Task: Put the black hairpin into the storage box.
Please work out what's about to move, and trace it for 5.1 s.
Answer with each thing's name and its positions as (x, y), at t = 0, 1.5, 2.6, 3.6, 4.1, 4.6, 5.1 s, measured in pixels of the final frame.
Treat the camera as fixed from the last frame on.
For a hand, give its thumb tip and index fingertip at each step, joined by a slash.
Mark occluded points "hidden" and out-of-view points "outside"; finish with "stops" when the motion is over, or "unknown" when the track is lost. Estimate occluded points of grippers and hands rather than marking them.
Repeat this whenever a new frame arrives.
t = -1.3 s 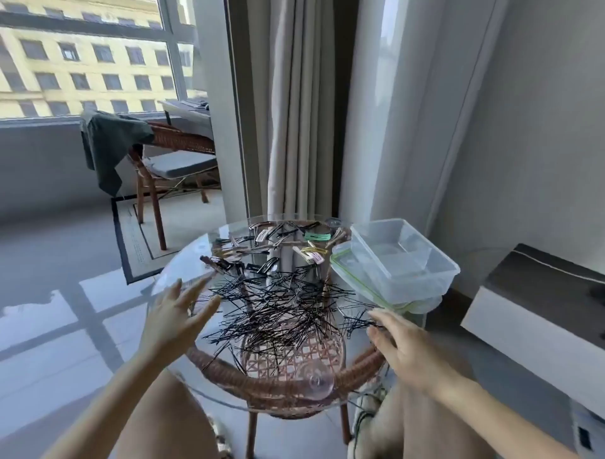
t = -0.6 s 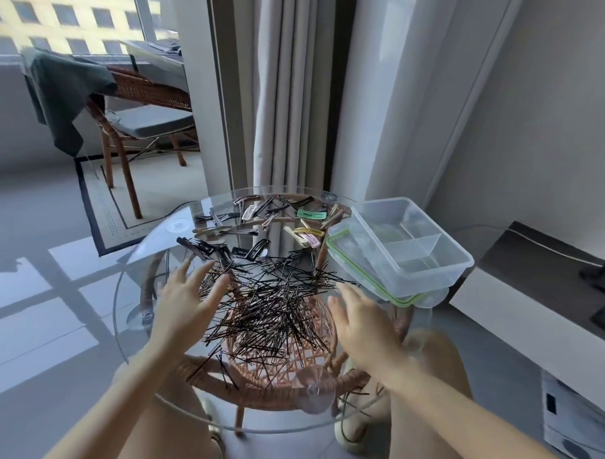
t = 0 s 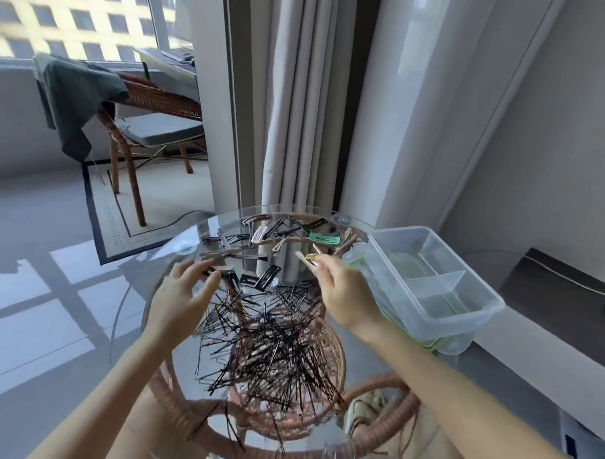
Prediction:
clear plastic storage box: (432, 281) (432, 281) (432, 281) (432, 281) (401, 267) (387, 267) (387, 267)
bunch of black hairpins: (269, 350) (269, 350) (269, 350) (280, 309) (282, 314) (282, 314) (277, 313)
pile of assorted colorful hair clips: (274, 248) (256, 264) (267, 264) stops
left hand: (221, 274)/(214, 260) (261, 227)/(266, 232) (243, 350)/(248, 291) (275, 307)/(261, 296) (271, 283)/(263, 277) (268, 337)/(248, 291) (257, 317)/(259, 298)
right hand: (318, 262)/(312, 260) (264, 229)/(259, 225) (321, 379)/(304, 304) (292, 300)/(306, 277) (387, 279)/(386, 285) (300, 335)/(316, 286) (298, 307)/(297, 297)

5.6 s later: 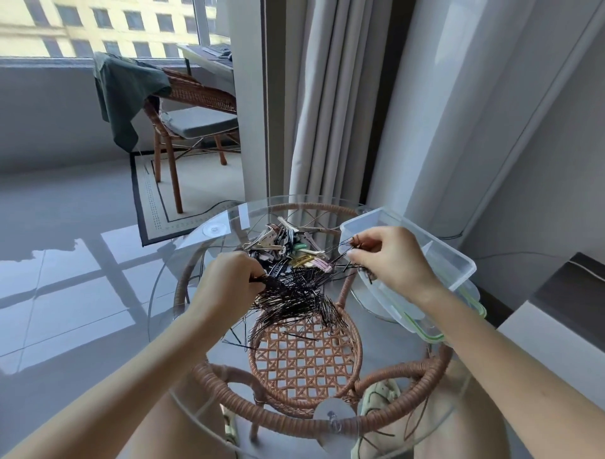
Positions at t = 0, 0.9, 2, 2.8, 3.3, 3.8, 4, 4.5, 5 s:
bunch of black hairpins: (291, 295) (300, 296) (293, 292) (293, 292) (290, 296) (294, 295) (298, 295) (308, 295) (379, 256)
left hand: (263, 276)/(265, 271) (297, 269)/(298, 263) (436, 281)/(433, 284) (277, 350)/(250, 284) (277, 309)/(277, 288) (267, 301)/(268, 301) (269, 292)/(269, 299) (294, 284)/(294, 288) (370, 257)/(373, 258)
right hand: (347, 253)/(345, 245) (441, 236)/(446, 254) (490, 260)/(488, 276) (294, 333)/(329, 286) (302, 303)/(300, 280) (335, 285)/(332, 273) (355, 274)/(356, 265) (436, 277)/(436, 272) (443, 239)/(441, 253)

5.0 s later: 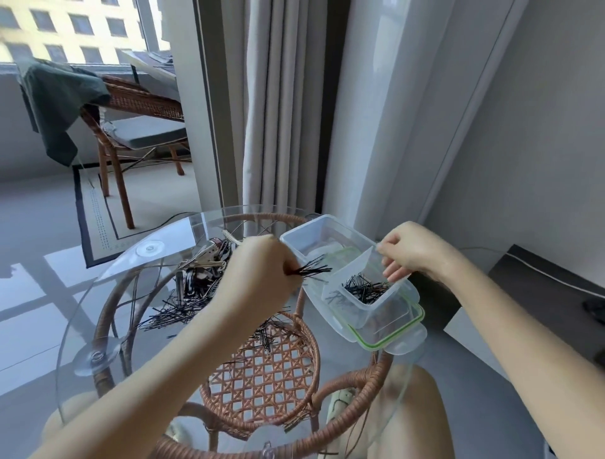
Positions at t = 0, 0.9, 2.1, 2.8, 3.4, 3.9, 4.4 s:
bunch of black hairpins: (307, 270) (241, 318) (221, 325) (218, 328) (222, 326) (245, 266) (380, 257)
left hand: (299, 271)/(302, 271) (311, 263)/(311, 240) (202, 334)/(207, 323) (185, 316)/(176, 330) (182, 322)/(175, 334) (245, 277)/(240, 277) (364, 261)/(360, 262)
right hand: (378, 245)/(378, 259) (347, 276)/(346, 265) (247, 320)/(240, 320) (342, 267)/(337, 264) (363, 276)/(349, 267) (373, 250)/(364, 243) (421, 259)/(411, 259)

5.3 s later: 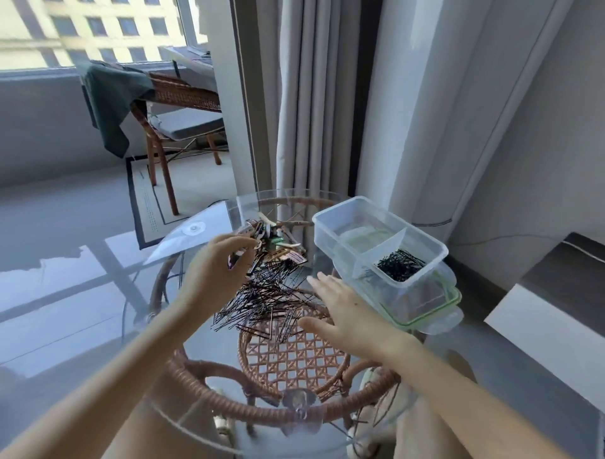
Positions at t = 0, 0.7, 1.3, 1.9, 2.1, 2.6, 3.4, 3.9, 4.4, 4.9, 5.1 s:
bunch of black hairpins: (265, 301) (257, 314) (255, 308) (251, 307) (251, 305) (293, 248) (403, 262) (263, 298) (261, 301) (263, 305) (270, 304)
left hand: (254, 252)/(259, 240) (244, 316)/(256, 276) (253, 325)/(246, 301) (226, 309)/(219, 314) (228, 301)/(223, 309) (280, 260)/(280, 265) (396, 263)/(391, 239) (259, 305)/(254, 262) (271, 339)/(249, 292) (260, 324)/(258, 293) (260, 318)/(255, 303)
right hand: (294, 319)/(306, 273) (264, 311)/(263, 278) (264, 315)/(261, 290) (311, 272)/(306, 260) (365, 251)/(360, 239) (390, 258)/(394, 255) (443, 221)/(457, 232) (314, 350)/(319, 296) (254, 326)/(256, 271) (279, 304)/(277, 299) (287, 289)/(283, 284)

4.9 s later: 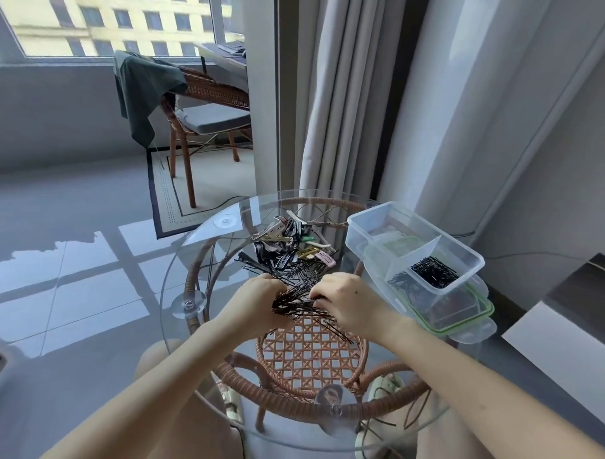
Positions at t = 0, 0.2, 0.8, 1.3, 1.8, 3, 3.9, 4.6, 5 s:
bunch of black hairpins: (298, 301) (306, 300) (306, 300) (300, 296) (377, 257) (303, 305) (301, 312) (283, 311) (289, 308)
left hand: (295, 319)/(291, 288) (294, 313)/(288, 299) (295, 305)/(287, 305) (288, 295)/(277, 293) (372, 268)/(366, 267) (276, 338)/(257, 291) (296, 313)/(304, 297) (286, 327)/(286, 274) (273, 326)/(247, 295)
right hand: (315, 301)/(312, 296) (327, 287)/(322, 282) (449, 246)/(445, 246) (416, 268)/(423, 264) (463, 233)/(458, 236) (342, 349)/(354, 293) (308, 324)/(292, 299) (298, 310)/(292, 301) (308, 301)/(310, 301)

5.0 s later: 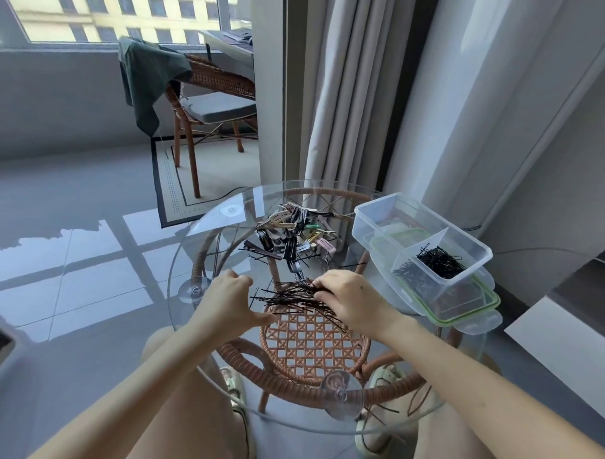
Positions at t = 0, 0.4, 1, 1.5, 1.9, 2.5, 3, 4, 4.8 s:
bunch of black hairpins: (295, 296) (324, 300) (339, 300) (337, 293) (328, 260) (296, 281) (295, 247) (448, 248) (446, 261)
left hand: (279, 314)/(253, 282) (316, 309)/(309, 281) (326, 294)/(328, 286) (315, 286)/(315, 289) (321, 265)/(323, 263) (297, 261)/(303, 262) (288, 246)/(290, 244) (436, 238)/(433, 244) (301, 292)/(291, 266)
right hand: (315, 289)/(316, 289) (361, 250)/(356, 246) (439, 255)/(444, 259) (437, 235)/(431, 225) (348, 338)/(349, 261) (334, 289)/(322, 294) (349, 261)/(348, 264) (499, 222)/(478, 219) (373, 349)/(374, 306)

